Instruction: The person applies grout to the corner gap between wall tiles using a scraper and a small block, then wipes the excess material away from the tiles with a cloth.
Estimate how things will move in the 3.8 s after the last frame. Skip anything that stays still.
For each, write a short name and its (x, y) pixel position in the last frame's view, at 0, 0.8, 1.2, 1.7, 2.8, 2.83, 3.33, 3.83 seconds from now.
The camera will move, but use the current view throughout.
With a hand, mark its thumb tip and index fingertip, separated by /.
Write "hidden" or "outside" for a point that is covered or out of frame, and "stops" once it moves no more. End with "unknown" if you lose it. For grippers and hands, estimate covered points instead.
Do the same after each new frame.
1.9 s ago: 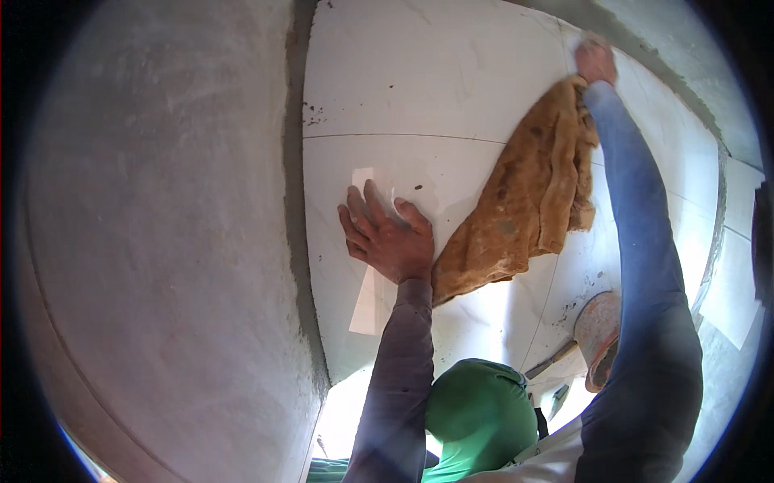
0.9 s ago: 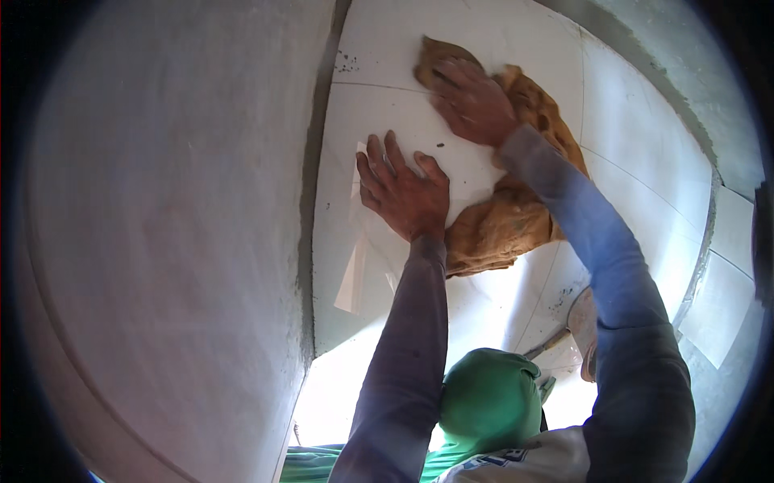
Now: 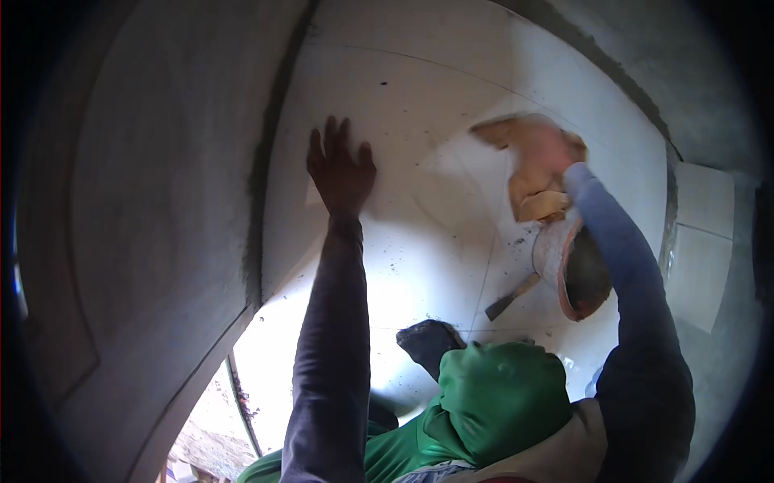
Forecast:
brown cloth: (532, 175) (410, 61) (385, 50) (385, 44) (390, 70) (393, 68) (364, 54) (358, 50)
left hand: (362, 144)/(341, 118) (342, 131)/(317, 121) (343, 134)/(315, 126) (343, 134)/(320, 127) (343, 132)/(320, 126) (346, 130)/(324, 123) (342, 135)/(318, 127) (343, 136)/(320, 127)
right hand: (531, 145)/(525, 122) (382, 8)/(404, 2) outside outside (338, 3)/outside outside outside outside

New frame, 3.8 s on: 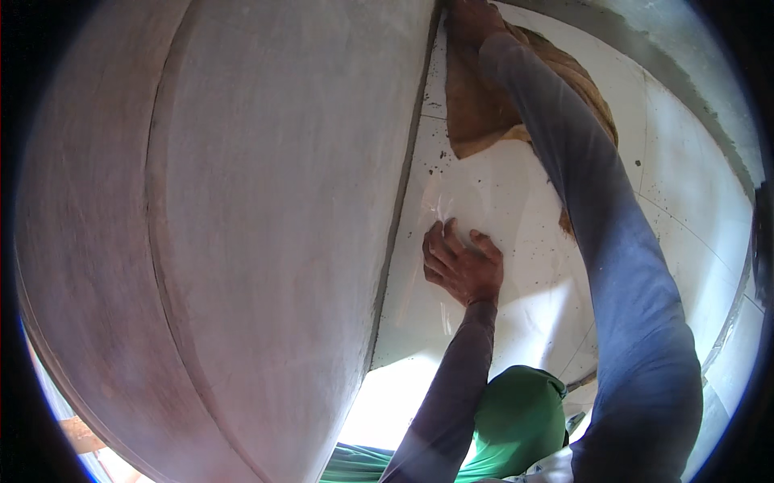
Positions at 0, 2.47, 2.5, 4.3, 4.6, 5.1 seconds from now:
brown cloth: (484, 103) (619, 260) stops
metal scraper with wooden handle: hidden (567, 385) (568, 381) (580, 368) (536, 359) (555, 344)
left hand: (473, 235)/(450, 222) (460, 341)/(457, 328) (462, 341)/(459, 328) (505, 400)/(499, 388) (518, 405)/(530, 383) (486, 374)/(474, 382)
right hand: (452, 14)/outside (570, 389)/(573, 378) (573, 390)/(576, 378) (580, 383)/(583, 372) (540, 387)/(537, 384) (552, 361)/(547, 358)

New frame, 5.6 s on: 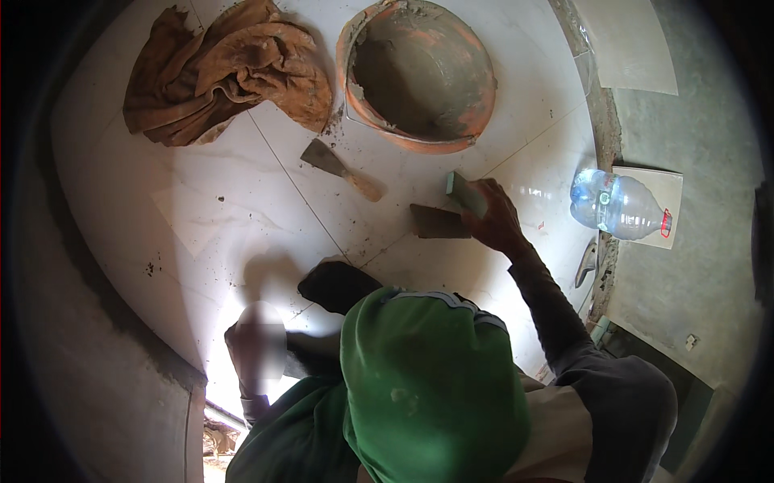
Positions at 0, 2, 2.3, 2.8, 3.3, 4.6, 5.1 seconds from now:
flat wooden float block with handle: (439, 222) (185, 392) (170, 376) (131, 328) (136, 345) (121, 309) (123, 313)
left hand: (255, 322)/(264, 313) (308, 339)/(327, 333) (310, 340)/(329, 335) (307, 338)/(326, 330) (308, 342)/(327, 332) (308, 341)/(322, 320) (318, 331)/(334, 316)
right hand: (469, 208)/(469, 186) (182, 372)/(173, 359) (165, 347)/(157, 347) (138, 325)/(134, 318) (137, 333)/(134, 330) (125, 303)/(122, 293) (126, 298)/(120, 288)

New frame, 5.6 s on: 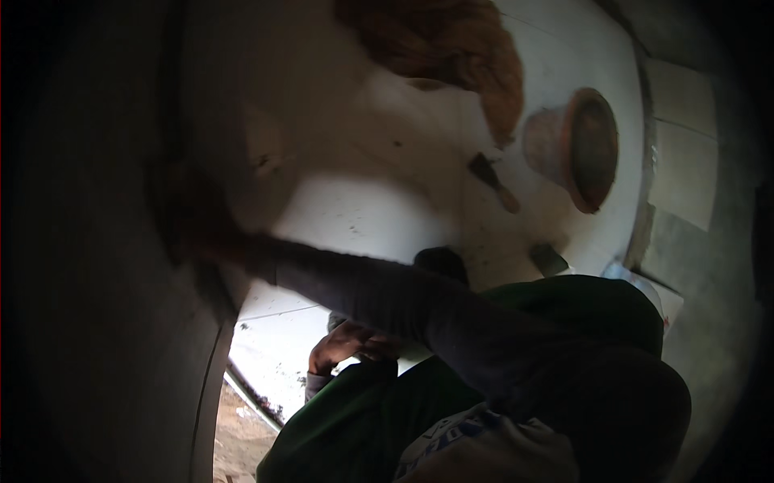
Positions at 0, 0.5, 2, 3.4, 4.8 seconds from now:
flat wooden float block with handle: (167, 211) (191, 189) (211, 281) (261, 173) (225, 251)
left hand: (375, 323)/(383, 312) (374, 313)/(374, 301) (283, 361)/(280, 363) (303, 298)/(263, 295) (277, 362)/(256, 368)
right hand: (171, 195)/(174, 180) (207, 152)/(197, 156) (223, 263)/(220, 257) (261, 165)/(262, 158) (223, 240)/(225, 236)

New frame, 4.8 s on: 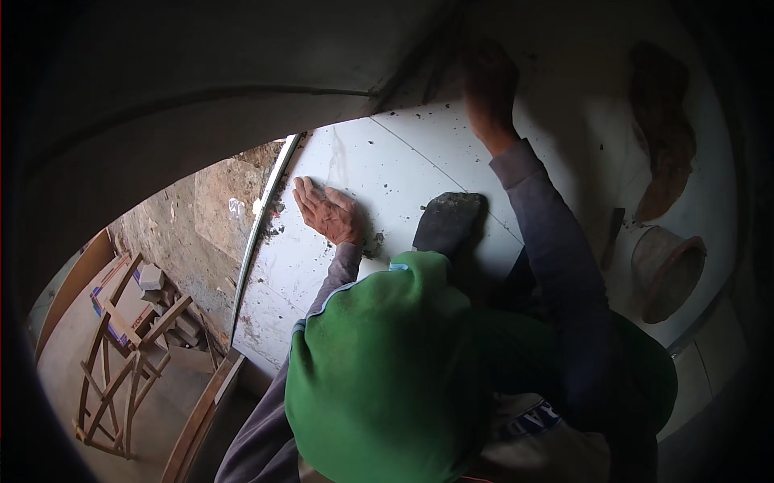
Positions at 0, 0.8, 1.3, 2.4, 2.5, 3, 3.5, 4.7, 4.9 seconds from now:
brown cloth: (663, 127) (663, 127) (663, 127) (663, 127) (663, 127) (663, 127) (663, 127) (640, 54) (633, 49)
flat wooden float block with handle: (445, 60) (343, 143) (343, 142) (367, 77) (388, 76) (588, 59) (637, 271) (664, 236) (657, 239)
left hand: (330, 190)/(305, 177) (332, 183)/(305, 171) (327, 186)/(299, 175) (320, 191)/(294, 180) (332, 184)/(306, 174) (411, 153)/(372, 129) (599, 139)/(617, 109) outside outside
right hand: (459, 52)/(457, 53) (352, 143)/(360, 142) (353, 139)/(364, 136) (383, 71)/(390, 75) (397, 80)/(402, 85) (607, 61)/(602, 60) (641, 282)/(644, 269) (669, 244)/(691, 223) (662, 253)/(673, 231)

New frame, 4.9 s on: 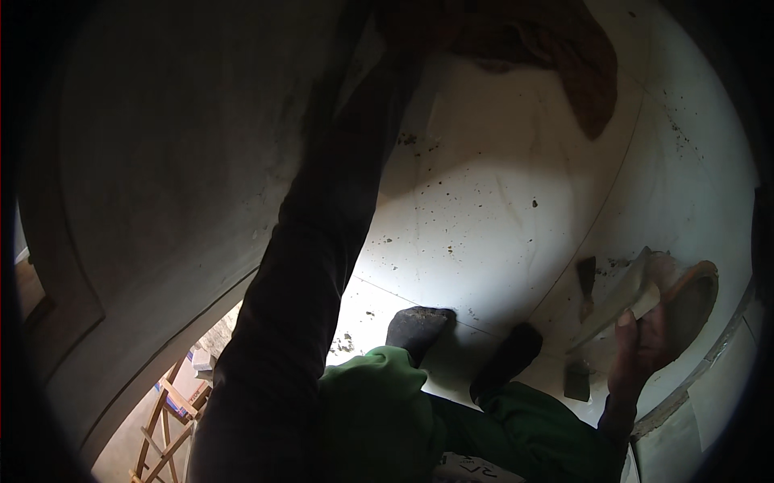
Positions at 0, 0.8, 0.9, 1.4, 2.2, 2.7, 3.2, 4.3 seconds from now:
brown cloth: (538, 42) (498, 57) (493, 60) (459, 100) (426, 177) (391, 243) (344, 329) (315, 292)
flat wooden float block with handle: (620, 302) (621, 320) (621, 321) (622, 333) (619, 327) (615, 321) stops
left hand: outside (457, 8)/outside (451, 24)/outside (415, 105)/(387, 73) (376, 226)/(333, 208) (360, 296)/(323, 286) (340, 329)/(337, 337) (364, 190)/(347, 168)
right hand: (624, 322)/(649, 279) (631, 333)/(641, 303) (631, 334)/(641, 300) (637, 346)/(649, 308) (635, 339)/(645, 301) (632, 332)/(640, 295) (627, 329)/(633, 296) (627, 323)/(635, 293)

